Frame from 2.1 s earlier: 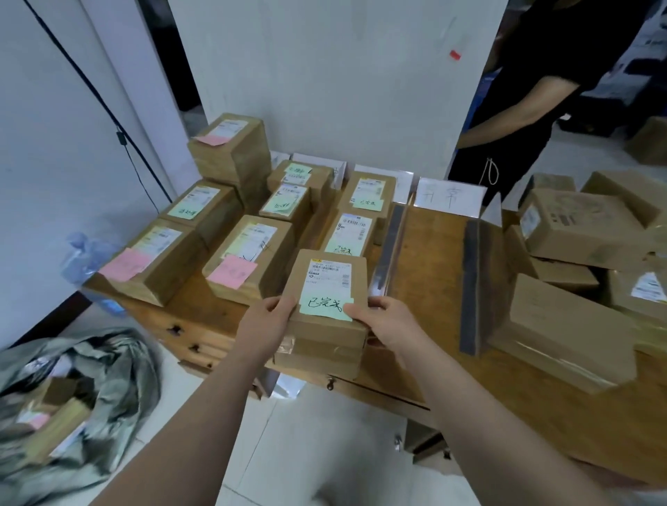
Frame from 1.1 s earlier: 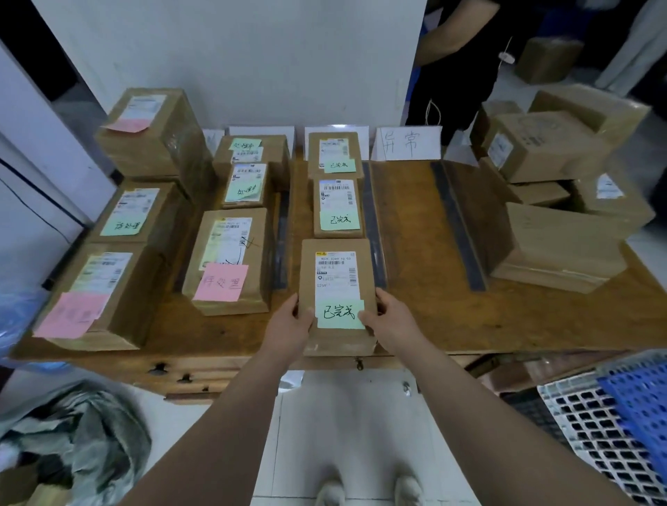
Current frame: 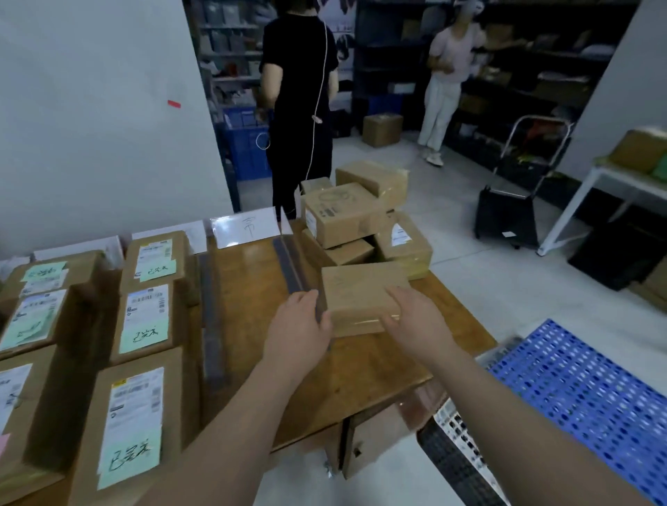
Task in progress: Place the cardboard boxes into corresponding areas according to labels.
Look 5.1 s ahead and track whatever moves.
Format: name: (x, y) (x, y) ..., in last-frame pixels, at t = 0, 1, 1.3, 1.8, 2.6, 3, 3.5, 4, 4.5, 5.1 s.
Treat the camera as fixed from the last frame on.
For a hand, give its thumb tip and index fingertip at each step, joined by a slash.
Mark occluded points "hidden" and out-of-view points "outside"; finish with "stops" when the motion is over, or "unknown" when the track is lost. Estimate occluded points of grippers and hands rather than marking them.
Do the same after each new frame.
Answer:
cardboard box with green 已完成 note and pen marks: (363, 297) (396, 303) (416, 292) (428, 317) (417, 328) (420, 331) (365, 262) (216, 254) (144, 235) (150, 241)
left hand: (326, 306)/(316, 285) (368, 284)/(349, 290) (374, 273)/(368, 288) (384, 298)/(378, 313) (400, 334)/(375, 332) (426, 342)/(400, 326) (357, 270)/(335, 272) (186, 264)/(176, 259) (103, 234)/(99, 230) (114, 243)/(110, 239)
right hand: (381, 309)/(387, 286) (425, 279)/(423, 284) (458, 258)/(457, 280) (475, 289)/(469, 310) (463, 332)/(461, 303) (456, 330)/(452, 319) (402, 256)/(405, 246) (241, 239)/(249, 235) (152, 225)/(160, 221) (156, 238)/(164, 233)

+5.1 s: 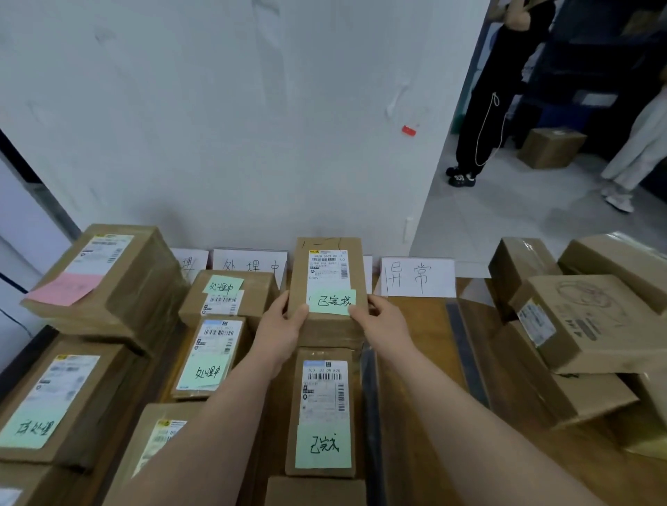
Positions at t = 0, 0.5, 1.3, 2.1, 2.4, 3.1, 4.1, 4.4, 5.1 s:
headset-print cardboard box with yellow note: (592, 321) (592, 321) (592, 321) (585, 341) (605, 360) (649, 343) (542, 334) (442, 355) (321, 389)
left hand: (307, 302)/(299, 288) (306, 293)/(298, 270) (594, 358)/(567, 326) (597, 341)/(564, 338) (613, 387)/(583, 355) outside outside/(586, 355) (482, 441)/(436, 409) (267, 446)/(263, 420)
right hand: (349, 305)/(354, 292) (358, 303)/(376, 284) outside outside outside outside outside/(664, 340) (578, 402)/(566, 365) (367, 459)/(385, 423)

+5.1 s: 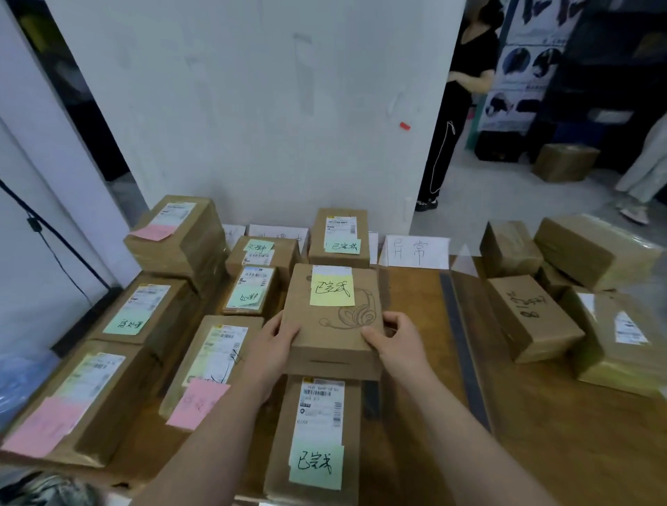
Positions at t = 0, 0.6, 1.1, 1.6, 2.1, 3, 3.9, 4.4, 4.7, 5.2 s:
yellow-taped box with torn label and green 异常 note: (617, 341) (617, 341) (617, 341) (617, 341) (629, 336) (624, 384) outside (664, 445) (660, 447) (640, 441)
left hand: (296, 315)/(292, 308) (299, 315)/(293, 303) (356, 305)/(350, 280) (512, 331)/(502, 306) (634, 348)/(616, 340) (615, 367)/(615, 373) (666, 383)/(660, 374) (654, 440)/(628, 409) (649, 438)/(620, 411) (632, 421)/(594, 419)
right hand: (361, 327)/(375, 312) (359, 330)/(372, 309) (414, 318)/(430, 290) (569, 351)/(580, 329) outside outside outside outside outside outside

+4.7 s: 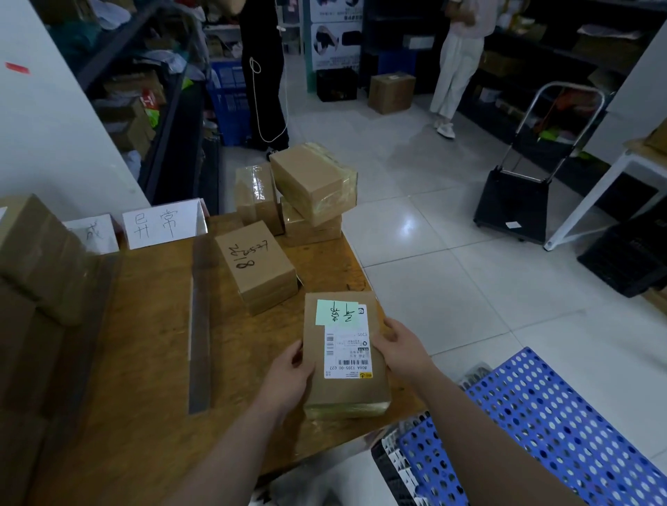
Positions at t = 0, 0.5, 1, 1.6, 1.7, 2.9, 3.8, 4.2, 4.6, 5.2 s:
yellow-taped box with torn label and green 异常 note: (345, 353) (335, 353) (333, 358) (331, 379) (329, 381) (112, 263) (141, 253) stops
left hand: (312, 357)/(306, 336) (301, 346)/(289, 352) (295, 379)/(264, 355) (326, 419)/(310, 395) (325, 418)/(306, 388) (66, 269)/(66, 259) (113, 272)/(102, 262) (117, 234)/(99, 221) (222, 186)/(208, 170) (309, 174)/(297, 172)
right hand: (367, 329)/(373, 315) (363, 331)/(370, 296) (372, 382)/(397, 372) (368, 386)/(385, 381) (368, 389)/(382, 387) (135, 259)/(153, 253) (163, 264)/(171, 263) (163, 226)/(181, 213) (291, 170)/(306, 162) (357, 172)/(351, 177)

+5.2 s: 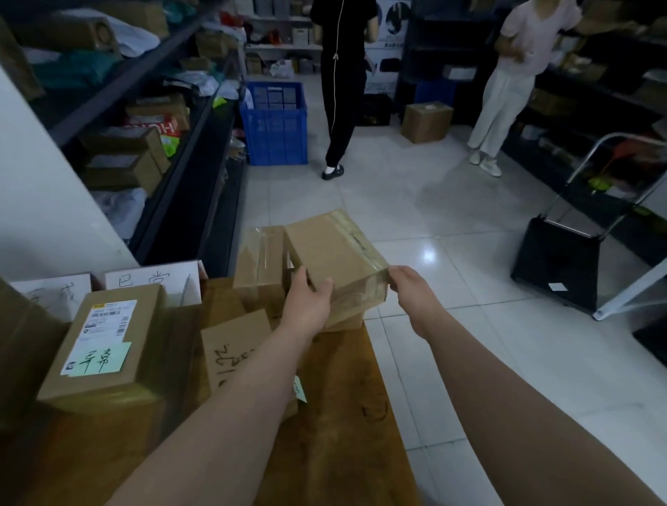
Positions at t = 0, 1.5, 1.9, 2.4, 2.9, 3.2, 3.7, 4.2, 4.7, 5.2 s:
yellow-taped box with green 处理中 note: (336, 263) outside outside outside outside outside outside outside outside outside
left hand: (327, 272)/(312, 261) outside outside outside outside unknown
right hand: (392, 269)/(382, 271) outside outside outside outside outside unknown

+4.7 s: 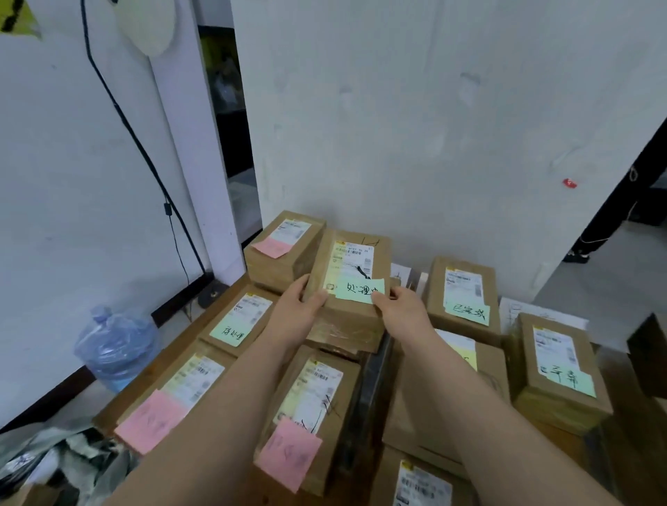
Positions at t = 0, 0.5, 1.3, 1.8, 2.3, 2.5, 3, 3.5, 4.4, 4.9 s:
yellow-taped box with green 处理中 note: (348, 289) (369, 281) (369, 283) (365, 273) stops
left hand: (324, 287)/(311, 271) (342, 268)/(338, 258) (339, 272)/(335, 261) (371, 279)/(372, 256) (639, 496)/(627, 436) outside outside outside outside outside
right hand: (375, 288)/(375, 287) (382, 280)/(384, 280) (382, 281)/(388, 279) (411, 299)/(419, 287) outside outside outside outside outside outside

